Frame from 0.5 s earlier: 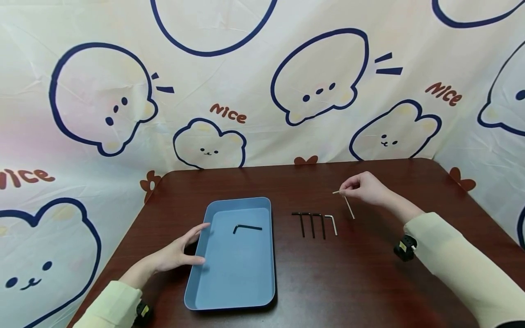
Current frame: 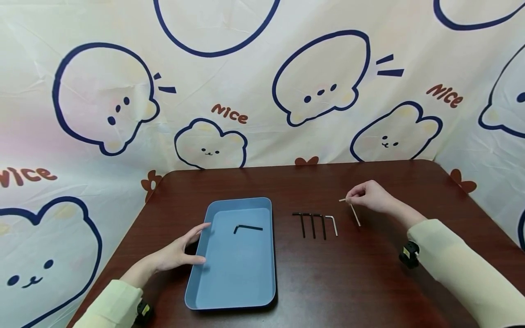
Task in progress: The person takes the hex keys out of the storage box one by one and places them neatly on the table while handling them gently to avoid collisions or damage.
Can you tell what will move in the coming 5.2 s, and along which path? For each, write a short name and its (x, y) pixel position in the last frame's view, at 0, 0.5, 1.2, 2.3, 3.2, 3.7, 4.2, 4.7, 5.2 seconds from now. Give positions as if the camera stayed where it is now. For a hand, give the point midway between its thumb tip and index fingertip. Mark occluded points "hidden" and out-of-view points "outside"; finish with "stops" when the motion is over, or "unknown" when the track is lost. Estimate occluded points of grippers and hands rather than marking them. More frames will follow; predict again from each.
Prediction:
gold hex key: (354, 211) (352, 225) (353, 227) (349, 229) stops
right hand: (342, 201) (338, 214) (338, 217) (337, 218) (327, 207) (311, 199) (296, 196) (281, 198) (265, 202)

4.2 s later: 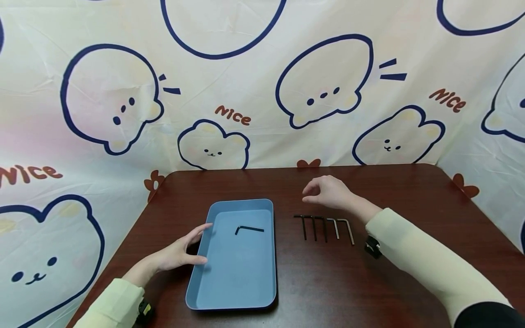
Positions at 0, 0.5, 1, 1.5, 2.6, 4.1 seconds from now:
right hand: (298, 198) (283, 200) (267, 204) (258, 209) (239, 224) (236, 233)

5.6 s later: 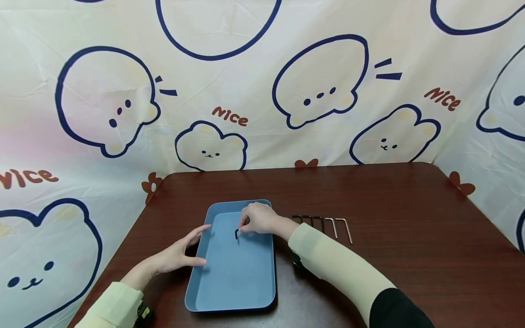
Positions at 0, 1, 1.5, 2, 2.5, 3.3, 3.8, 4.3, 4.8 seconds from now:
large black hex key: (245, 229) (267, 202) (287, 201) (306, 204) (329, 206) (356, 213) (362, 219) (364, 228) (365, 231)
right hand: (234, 230) (256, 203) (273, 195) (291, 195) (315, 198) (343, 204) (350, 209) (351, 217) (349, 220)

